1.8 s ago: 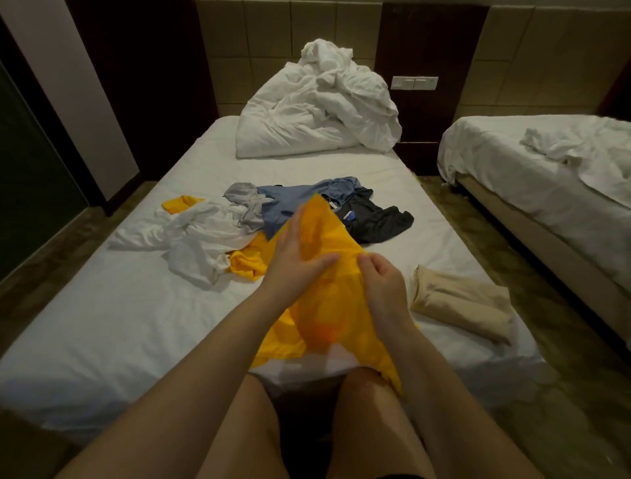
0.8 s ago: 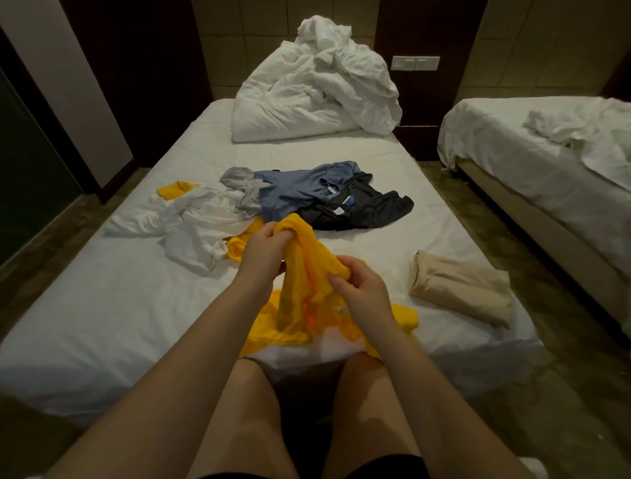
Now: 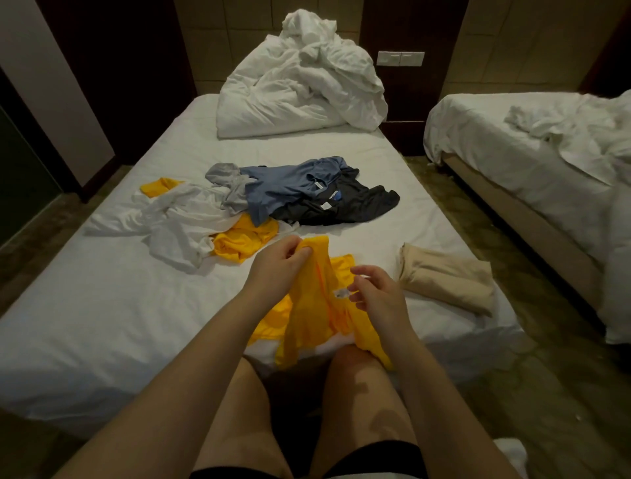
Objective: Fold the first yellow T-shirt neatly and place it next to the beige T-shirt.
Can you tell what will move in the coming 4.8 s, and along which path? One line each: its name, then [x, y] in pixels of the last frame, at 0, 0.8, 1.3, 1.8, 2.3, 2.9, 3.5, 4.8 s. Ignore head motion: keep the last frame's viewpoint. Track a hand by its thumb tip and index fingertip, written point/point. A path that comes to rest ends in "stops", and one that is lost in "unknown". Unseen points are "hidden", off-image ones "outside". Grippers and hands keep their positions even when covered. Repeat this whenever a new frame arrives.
yellow T-shirt: [314, 301] [332, 277] outside [305, 70] [296, 189] [317, 296] [304, 315] [299, 308]
left hand: [308, 244]/[304, 261] [294, 162]/[310, 165] outside outside [274, 87]/[258, 118] [211, 224]/[226, 211] [212, 265]/[215, 262] [205, 260]/[219, 254]
right hand: [356, 277]/[348, 270] [331, 150]/[326, 153] outside outside outside [407, 198]/[400, 227] [387, 235]/[382, 243] [392, 239]/[391, 248]

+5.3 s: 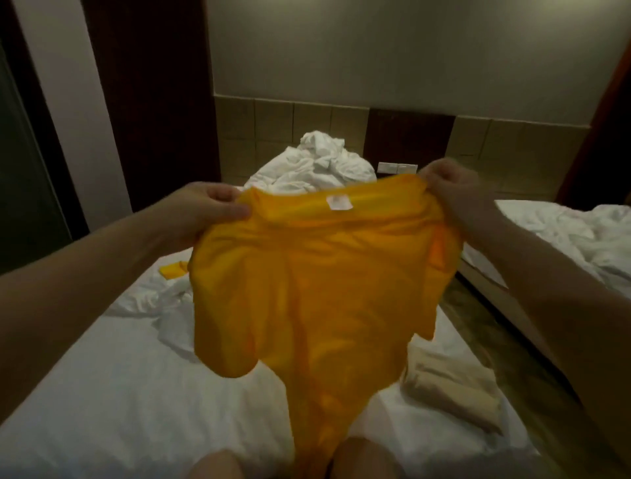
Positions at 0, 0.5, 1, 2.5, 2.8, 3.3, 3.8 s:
yellow T-shirt: [330, 301] [317, 343] [319, 365] [317, 387] [319, 387] [312, 369] [319, 351]
left hand: [264, 216]/[261, 213] [238, 228]/[244, 234] [246, 262]/[239, 267] [253, 263]/[258, 270] [250, 266]/[256, 273] [237, 248]/[245, 248] [249, 236]/[247, 249]
right hand: [421, 168]/[411, 173] [403, 252]/[389, 242] [383, 266]/[381, 254] [394, 334]/[393, 326] [392, 334]/[396, 327] [393, 288]/[385, 291] [411, 240]/[397, 244]

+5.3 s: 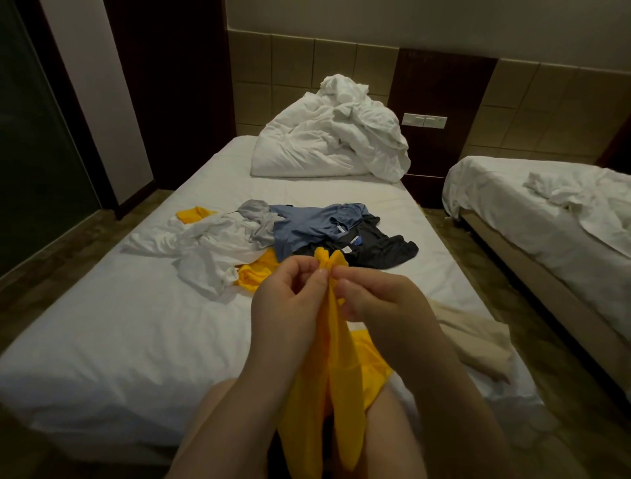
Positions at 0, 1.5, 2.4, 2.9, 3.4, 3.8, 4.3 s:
yellow T-shirt: [325, 370] [354, 265] [361, 300] [373, 285] [371, 293] [388, 292] [384, 295]
left hand: [328, 262]/[333, 268] [323, 194]/[335, 194] [365, 275]/[349, 279] [369, 338]/[348, 332] [361, 303]/[341, 315] [379, 332]/[370, 329] [343, 333]/[322, 339]
right hand: [334, 275]/[320, 280] [379, 85]/[376, 78] [372, 135]/[372, 131] [393, 129]/[393, 124] [403, 136]/[403, 130] [431, 137]/[434, 129] [469, 127]/[473, 123]

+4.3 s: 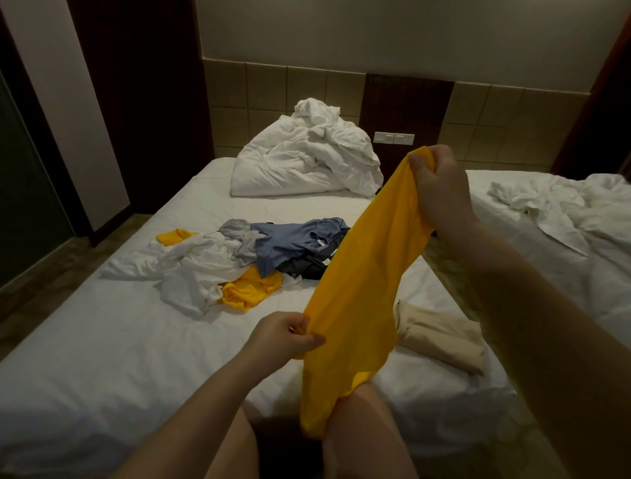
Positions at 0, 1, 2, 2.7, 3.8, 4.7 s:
yellow T-shirt: [357, 296] [345, 254] [376, 205] [361, 226] [338, 253] [331, 289]
left hand: [324, 336]/[304, 342] [264, 215]/[251, 232] [220, 43]/[232, 61] [227, 102]/[237, 111] [250, 163]/[247, 157] [237, 276]/[234, 277]
right hand: [416, 148]/[421, 144] [436, 128]/[439, 127] outside [431, 32]/[436, 10] [386, 137]/[396, 120] [381, 284]/[379, 260]

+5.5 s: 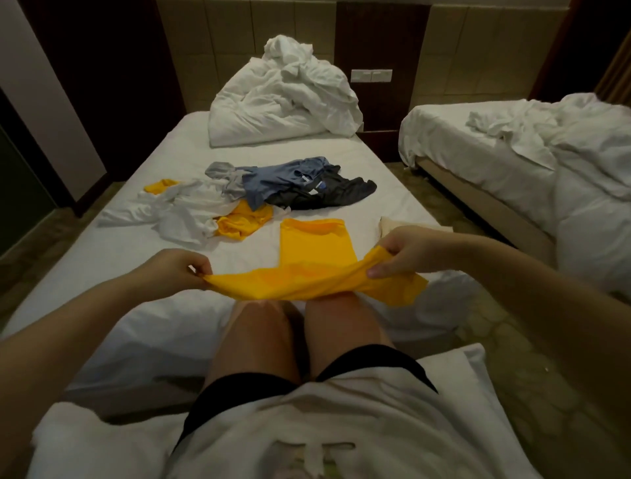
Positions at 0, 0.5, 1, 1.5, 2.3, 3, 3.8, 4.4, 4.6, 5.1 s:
yellow T-shirt: [320, 272] [323, 310] [323, 310] [322, 315] stops
left hand: [208, 285]/[210, 283] [233, 289]/[234, 293] [289, 228]/[289, 234] [313, 229]/[311, 218] [312, 230]/[309, 237] [318, 235]/[318, 242] [317, 212]/[317, 215] [325, 230]/[325, 232] [322, 217]/[324, 222] [340, 219]/[339, 223]
right hand: [362, 272]/[387, 270] [345, 277]/[350, 289] [344, 218]/[345, 223] [344, 225]/[344, 225] [346, 233]/[346, 234] [337, 227]/[330, 226] [339, 221]/[332, 224] [345, 229]/[339, 230] [344, 230]/[340, 221] [344, 226]/[342, 218]

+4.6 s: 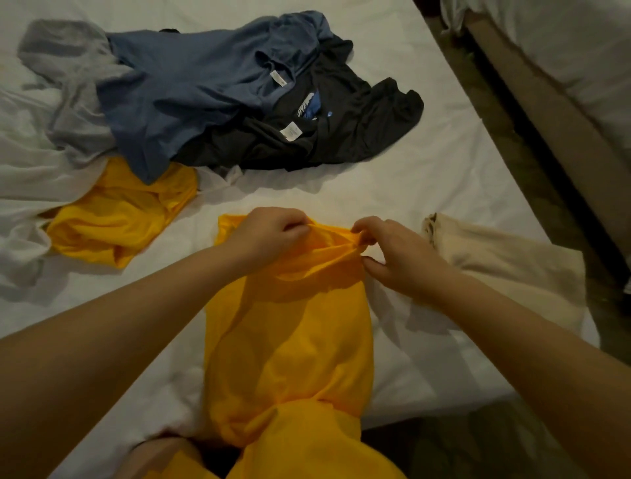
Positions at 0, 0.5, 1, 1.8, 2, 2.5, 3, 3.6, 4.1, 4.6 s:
yellow T-shirt: [296, 373] [293, 374] [293, 368] [293, 365] [294, 369] [297, 365] [302, 362] [304, 374] [304, 374] [300, 395]
left hand: [307, 221]/[312, 226] [348, 229]/[345, 238] [340, 215]/[346, 214] [270, 219]/[268, 224] [240, 232]/[232, 232] [221, 213]/[215, 215] [223, 218]/[226, 225] [205, 307]/[185, 280] outside outside
right hand: [354, 255]/[348, 228] [355, 247]/[351, 223] [347, 233]/[329, 219] [344, 214]/[349, 225] [352, 226]/[359, 232] [337, 204]/[345, 205] [344, 193]/[346, 199] [353, 283]/[373, 254] outside/[329, 478] unknown

